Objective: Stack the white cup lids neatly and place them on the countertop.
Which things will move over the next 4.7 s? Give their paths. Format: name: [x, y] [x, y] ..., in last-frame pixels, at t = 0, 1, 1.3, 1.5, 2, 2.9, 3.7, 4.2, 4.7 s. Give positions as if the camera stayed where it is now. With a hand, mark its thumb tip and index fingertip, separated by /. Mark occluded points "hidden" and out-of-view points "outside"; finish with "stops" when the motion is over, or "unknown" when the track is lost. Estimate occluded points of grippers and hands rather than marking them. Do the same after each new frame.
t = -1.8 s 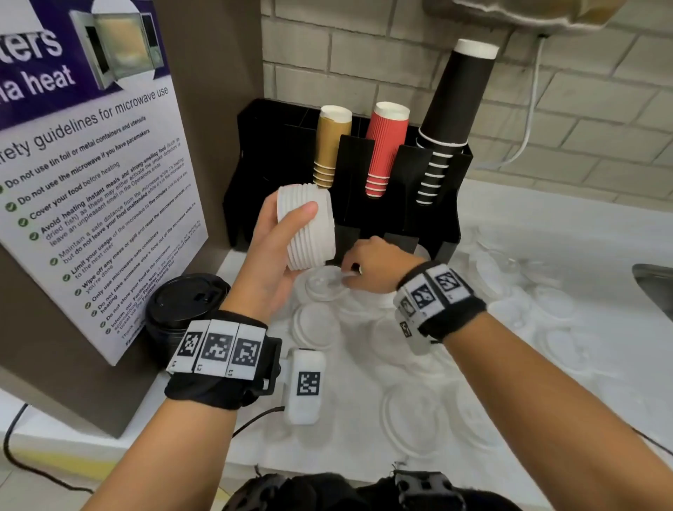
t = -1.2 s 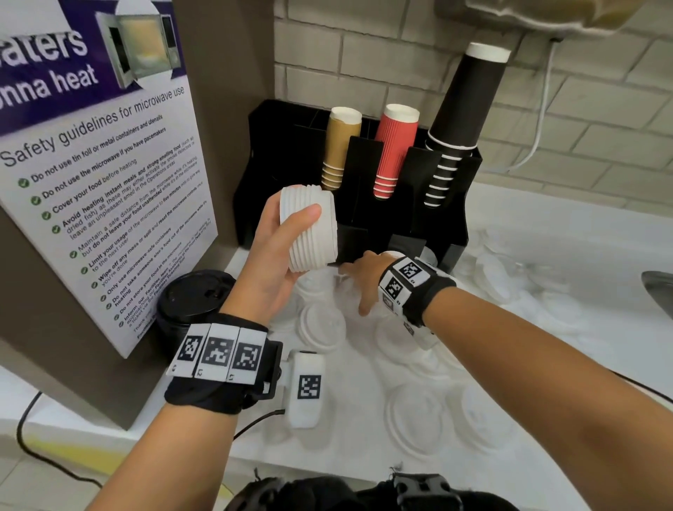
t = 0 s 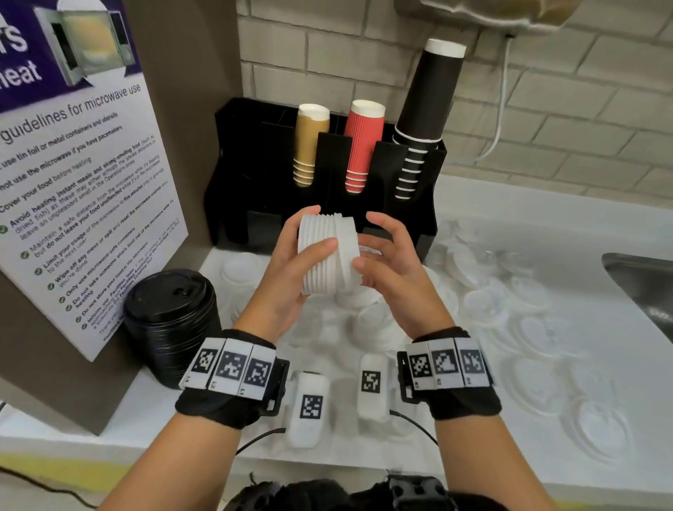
stack of white cup lids: [325, 254] [307, 258] [311, 258] [310, 260] [327, 275] [298, 243] [312, 245] [338, 269] [331, 262]
white cup lid: [395, 405] [395, 405] [390, 417] [377, 407] [358, 249] hidden hidden hidden hidden
white cup lid: hidden hidden hidden hidden hidden [361, 260] [372, 222] [353, 254] hidden
left hand: [334, 240]/[322, 205] [282, 234]/[310, 236] [287, 235]/[315, 234] [282, 235]/[313, 235] [292, 242]/[331, 246] [266, 220]/[290, 214] [310, 240]/[299, 211] [345, 281]/[338, 231] [324, 266]/[322, 225]
right hand: [353, 260]/[364, 214] [361, 349]/[354, 318] [424, 444]/[358, 398] [396, 435]/[349, 385] [365, 248]/[359, 225] [354, 268]/[357, 259] [377, 219]/[372, 202] [357, 249]/[352, 233] [361, 226]/[356, 211]

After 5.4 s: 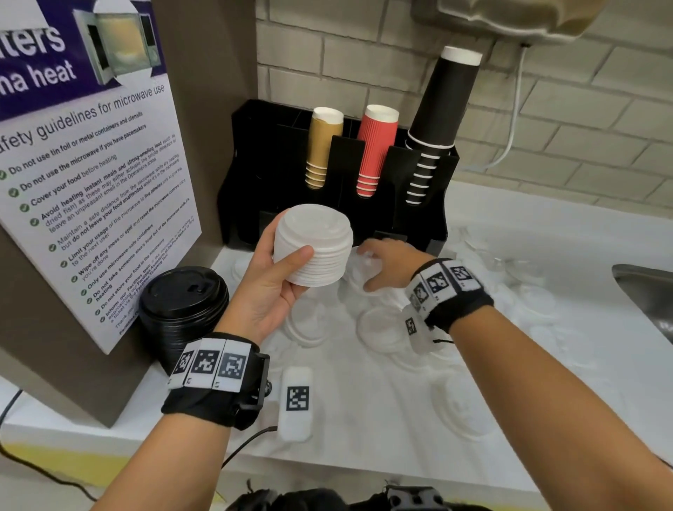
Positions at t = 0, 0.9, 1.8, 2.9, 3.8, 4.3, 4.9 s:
stack of white cup lids: [313, 244] [311, 239] [311, 238] [365, 274] [403, 310] [403, 364] [392, 377]
white cup lid: [364, 269] [377, 301] [360, 323] hidden hidden hidden hidden
white cup lid: hidden hidden [406, 340] [381, 259] hidden hidden hidden
left hand: [311, 251]/[300, 211] [315, 242]/[295, 207] [309, 243]/[292, 206] [369, 284]/[356, 233] [402, 295]/[398, 290] [414, 332]/[408, 335] [408, 350]/[382, 333]
right hand: [364, 288]/[358, 251] [374, 328]/[364, 286] [412, 371]/[399, 319] [385, 262]/[385, 234] [429, 313]/[413, 286] [421, 386]/[411, 328] [414, 399]/[404, 333]

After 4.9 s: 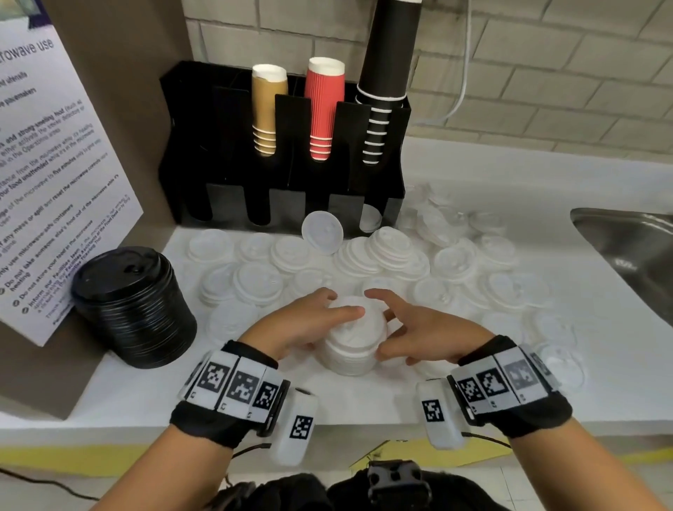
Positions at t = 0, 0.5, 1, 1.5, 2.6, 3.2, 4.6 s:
white cup lid: hidden [428, 346] [378, 313] [355, 317] hidden hidden hidden
white cup lid: [432, 294] [432, 294] hidden hidden [441, 291] [401, 312] hidden
left hand: [363, 308]/[342, 295] [343, 368]/[356, 298] [346, 363]/[352, 288] [340, 363]/[343, 268] [347, 362]/[359, 297] [346, 364]/[357, 292] [352, 358]/[357, 293]
right hand: [372, 353]/[361, 292] [419, 375]/[413, 321] [372, 336]/[375, 286] [348, 343]/[335, 294] [437, 319]/[431, 260] [441, 313]/[428, 268] [359, 272]/[356, 242]

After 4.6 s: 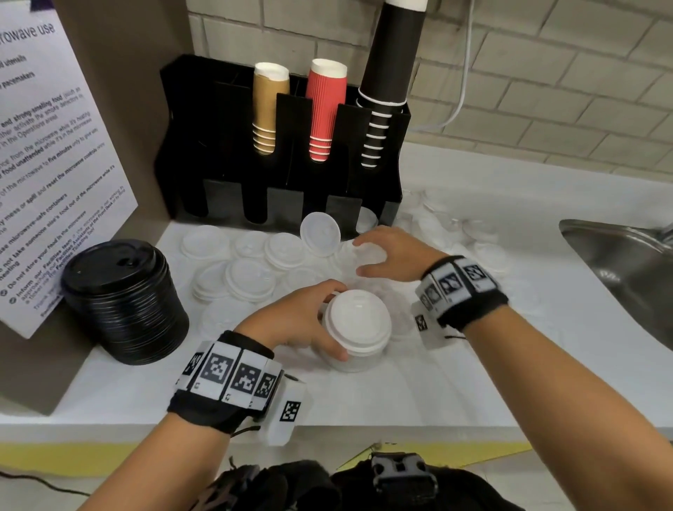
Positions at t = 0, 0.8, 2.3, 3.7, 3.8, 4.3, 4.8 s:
white cup lid: [363, 257] [341, 252] [358, 318] hidden hidden hidden hidden
white cup lid: [387, 248] [387, 248] [387, 248] [402, 268] [387, 294] [367, 310] hidden
right hand: [356, 274]/[354, 243] [338, 267]/[337, 232] [349, 349]/[339, 292] [398, 285]/[405, 248] [389, 313]/[390, 268] [366, 339]/[354, 282] [400, 269]/[397, 252]

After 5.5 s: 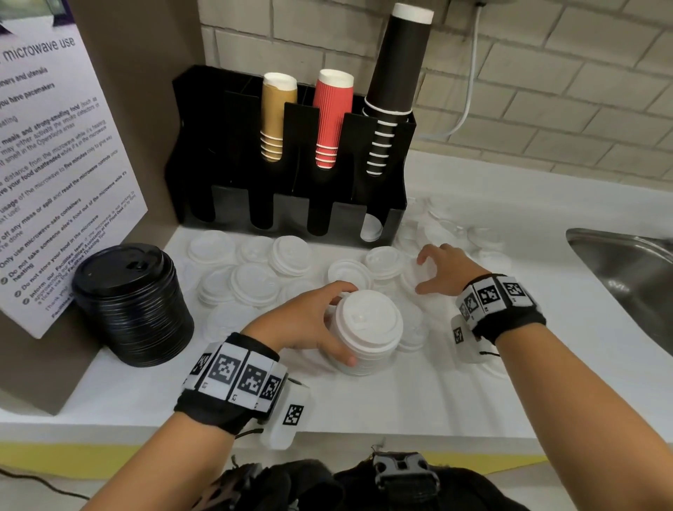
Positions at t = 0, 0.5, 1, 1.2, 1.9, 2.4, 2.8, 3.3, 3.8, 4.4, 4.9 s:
white cup lid: [419, 274] [394, 291] [375, 311] [375, 313] hidden hidden hidden hidden hidden hidden hidden
white cup lid: [498, 346] [498, 346] [498, 346] [498, 346] [473, 361] [449, 317] [389, 312] [377, 308] hidden hidden hidden
white cup lid: hidden hidden [553, 348] [553, 348] [553, 348] [553, 348] [553, 348] [553, 348] [540, 347] [530, 347] [462, 335]
left hand: [354, 365]/[363, 294] [363, 358]/[368, 292] [362, 359]/[367, 298] [364, 358]/[366, 297] [373, 352]/[374, 280] [364, 350]/[368, 289] stops
right hand: [416, 290]/[420, 265] [395, 302]/[399, 267] [365, 336]/[376, 264] [364, 342]/[374, 268] [446, 355]/[466, 346] [435, 314]/[447, 288] [369, 326]/[388, 273] [361, 330]/[372, 264] [450, 295]/[476, 272] [510, 379]/[544, 335] [510, 330]/[539, 330]

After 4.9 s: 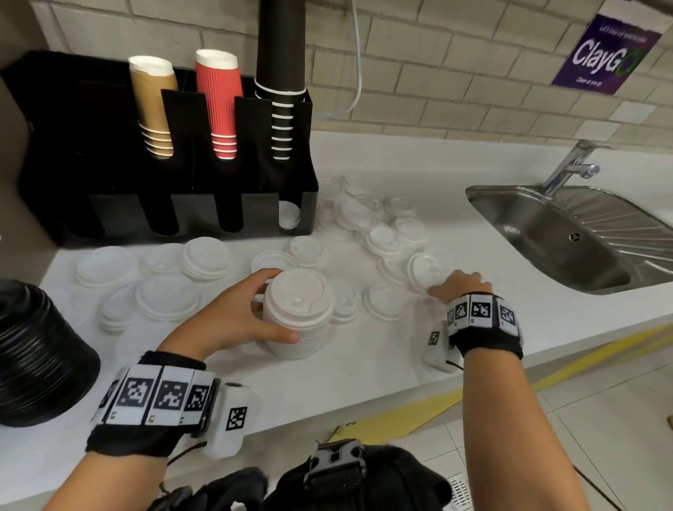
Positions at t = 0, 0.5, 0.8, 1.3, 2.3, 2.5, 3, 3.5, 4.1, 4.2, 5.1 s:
stack of white cup lids: [298, 311] [297, 310] [299, 306] [300, 304] [305, 291] stops
white cup lid: hidden [457, 289] [369, 262] [297, 284] hidden hidden hidden hidden hidden hidden hidden
white cup lid: hidden hidden hidden [413, 273] [413, 273] [413, 273] [400, 266] [360, 233] [305, 267] [304, 267] hidden
left hand: [298, 338]/[295, 276] [295, 338]/[294, 273] [297, 333]/[296, 270] [300, 334]/[296, 271] [309, 308]/[295, 252] [308, 308]/[297, 253] [308, 311]/[296, 254] [308, 312]/[294, 253] stops
right hand: [430, 287]/[453, 282] [445, 289]/[462, 274] [363, 267]/[378, 234] [295, 303]/[297, 256] [406, 242]/[412, 229] [410, 254]/[419, 244] [386, 277]/[400, 245] [358, 242]/[357, 211] [300, 284]/[292, 238] [300, 289]/[291, 238] [367, 249]/[381, 242]

